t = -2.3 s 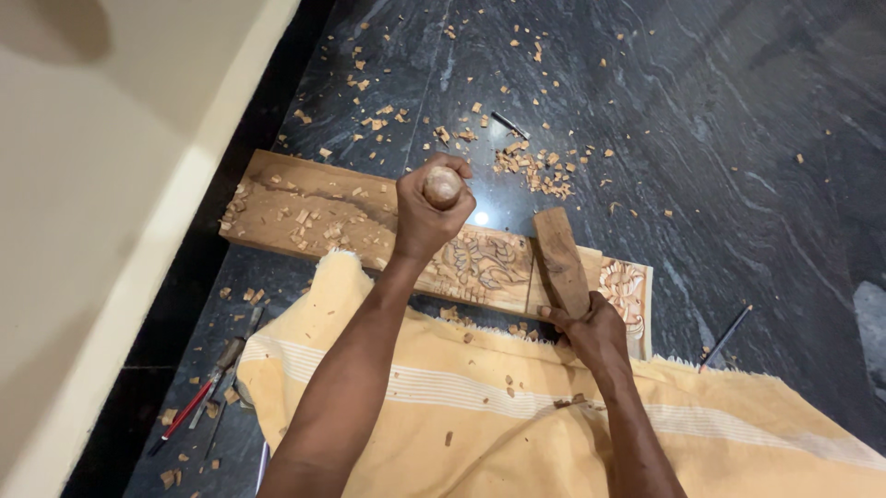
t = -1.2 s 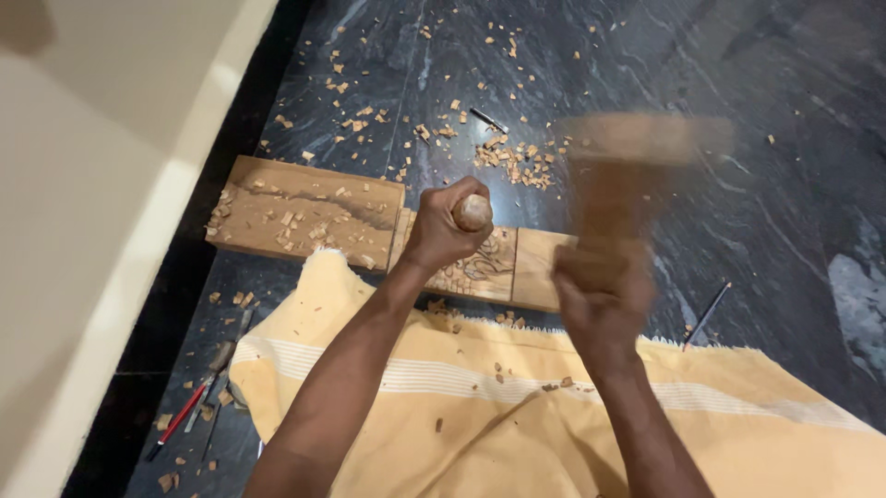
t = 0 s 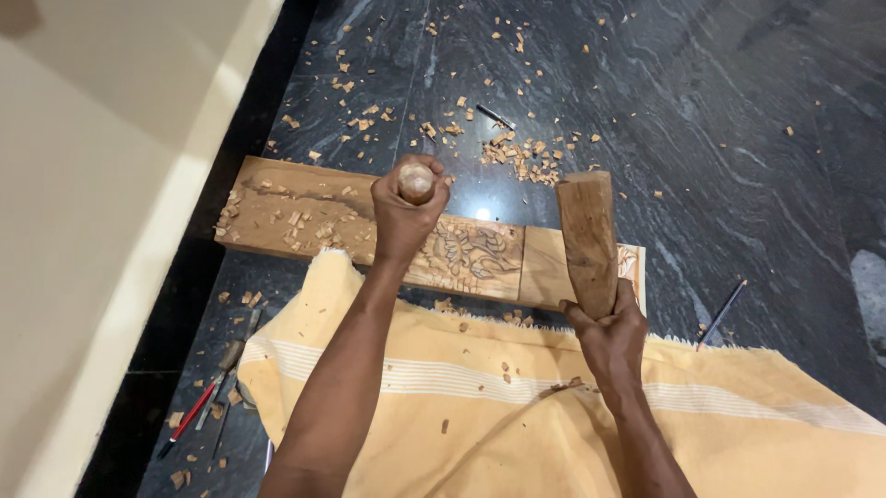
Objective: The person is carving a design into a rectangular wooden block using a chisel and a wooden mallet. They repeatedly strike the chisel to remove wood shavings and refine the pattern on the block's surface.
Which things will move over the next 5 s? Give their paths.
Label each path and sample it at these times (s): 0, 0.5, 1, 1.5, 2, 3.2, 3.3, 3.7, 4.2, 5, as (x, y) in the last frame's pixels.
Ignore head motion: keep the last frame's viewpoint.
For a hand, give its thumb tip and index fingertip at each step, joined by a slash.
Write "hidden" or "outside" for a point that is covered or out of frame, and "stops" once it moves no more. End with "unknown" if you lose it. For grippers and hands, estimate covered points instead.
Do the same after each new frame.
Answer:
wooden-handled chisel: (415, 183) (465, 211) (385, 169) (392, 153) (410, 161) (378, 146) (370, 138) (397, 164) (421, 146) (448, 157)
wooden mallet: (590, 243) (641, 225) (566, 228) (558, 267) (554, 265) (576, 241) (569, 260) stops
left hand: (444, 180)/(439, 175) (483, 214)/(479, 200) (419, 165)/(412, 157) (426, 149)/(414, 147) (443, 161)/(432, 160) (411, 146)/(398, 125) (403, 138)/(392, 119) (431, 153)/(423, 153) (452, 154)/(436, 128) (478, 175)/(466, 149)
right hand: (567, 306)/(590, 290) (572, 263)/(604, 258) (558, 295)/(588, 273) (546, 326)/(575, 306) (541, 323)/(569, 307) (566, 307)/(594, 276) (565, 318)/(586, 294) (555, 323)/(584, 303) stops

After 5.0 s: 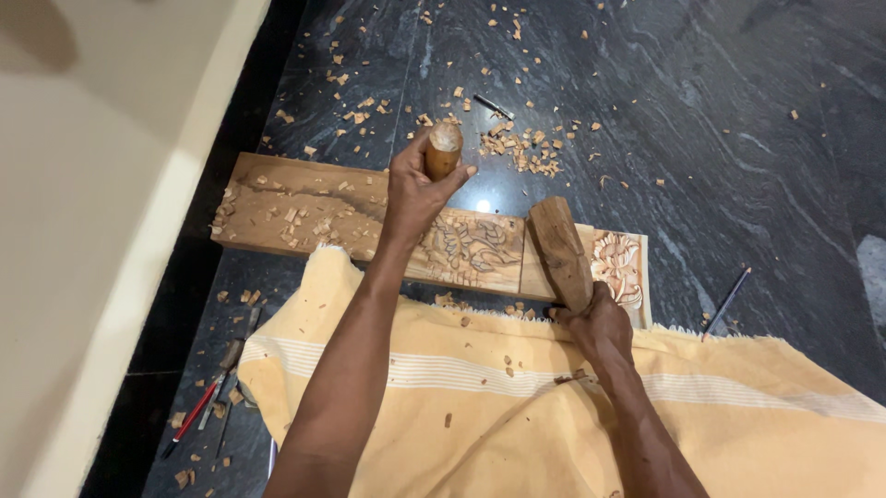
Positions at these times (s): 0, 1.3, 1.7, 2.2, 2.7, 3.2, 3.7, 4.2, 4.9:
wooden-handled chisel: (443, 151) (452, 155) (466, 168) (469, 174) (446, 163) (394, 155) (407, 156) (412, 157) (418, 156)
wooden mallet: (562, 253) (561, 253) (561, 250) (621, 131) (552, 181) (574, 263) stops
left hand: (474, 168)/(461, 141) (483, 176)/(470, 141) (492, 191)/(486, 157) (492, 197)/(485, 166) (471, 184)/(462, 148) (430, 147)/(424, 151) (444, 156)/(438, 160) (445, 158)/(439, 162) (450, 158)/(446, 160)
right hand: (551, 313)/(582, 293) (551, 312)/(580, 293) (552, 309)/(578, 287) (566, 196)/(595, 195) (557, 253)/(584, 218) (558, 321)/(585, 307) stops

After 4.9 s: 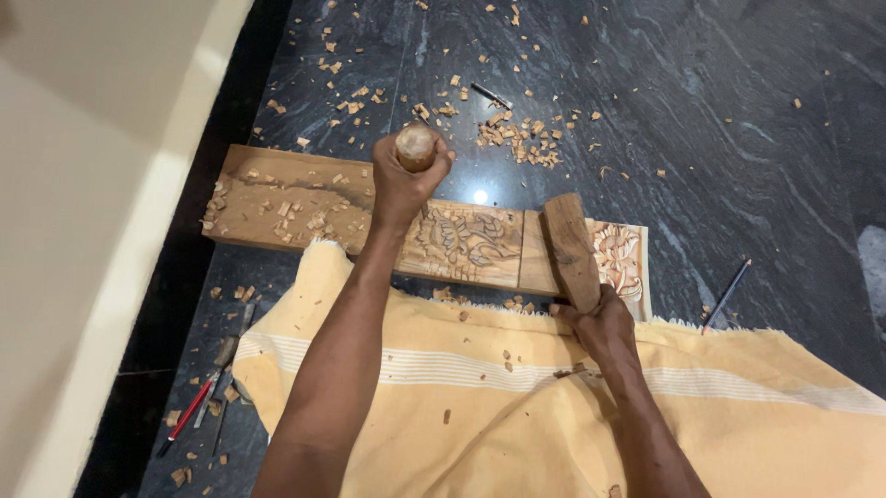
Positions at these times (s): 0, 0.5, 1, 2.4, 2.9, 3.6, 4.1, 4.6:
wooden-handled chisel: (415, 149) (495, 167) (479, 173) (431, 154) (435, 157) (477, 177) (477, 183) (351, 143)
wooden mallet: (572, 253) (791, 153) (527, 159) (577, 227) (575, 227) (816, 238) (789, 143) (583, 237)
left hand: (448, 152)/(444, 154) (508, 186)/(509, 165) (491, 187)/(499, 160) (465, 167)/(457, 157) (467, 169)/(461, 157) (497, 198)/(492, 183) (493, 201)/(489, 187) (405, 134)/(392, 115)
right hand: (554, 309)/(581, 296) (652, 234)/(684, 230) (561, 229)/(591, 197) (552, 280)/(587, 272) (552, 279)/(587, 272) (715, 255)/(768, 235) (603, 215)/(632, 212) (558, 293)/(593, 281)

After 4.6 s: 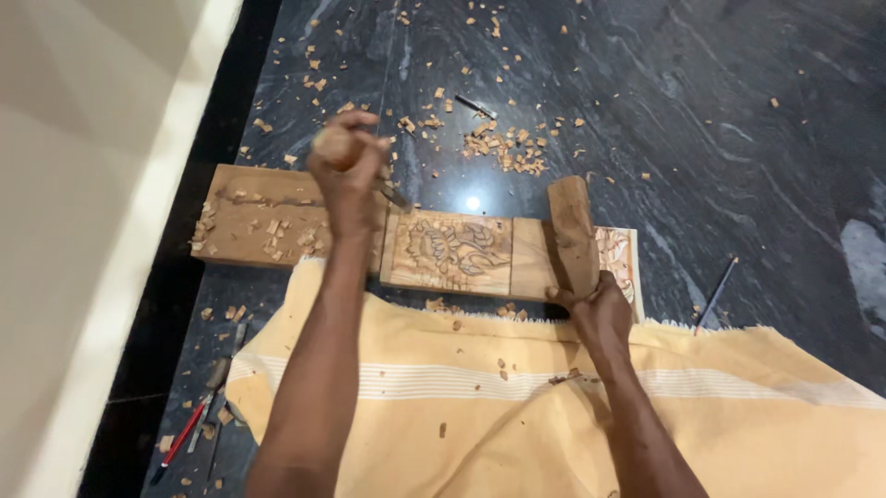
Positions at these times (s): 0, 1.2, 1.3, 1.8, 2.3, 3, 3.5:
wooden-handled chisel: (339, 149) (429, 177) (440, 190) (436, 196) (337, 168) (404, 159) (429, 176)
wooden mallet: (574, 237) (581, 231) (594, 211) (637, 103) (573, 227) (561, 248) (561, 237)
left hand: (393, 139)/(379, 120) (456, 179)/(459, 168) (462, 185)/(462, 174) (460, 191)/(458, 183) (369, 156)/(361, 144) (434, 156)/(433, 148) (455, 178)/(459, 170)
right hand: (551, 293)/(586, 280) (554, 287)/(589, 275) (563, 274)/(600, 257) (600, 182)/(645, 138) (563, 295)/(587, 275) (541, 301)/(574, 289) (539, 291)/(575, 274)

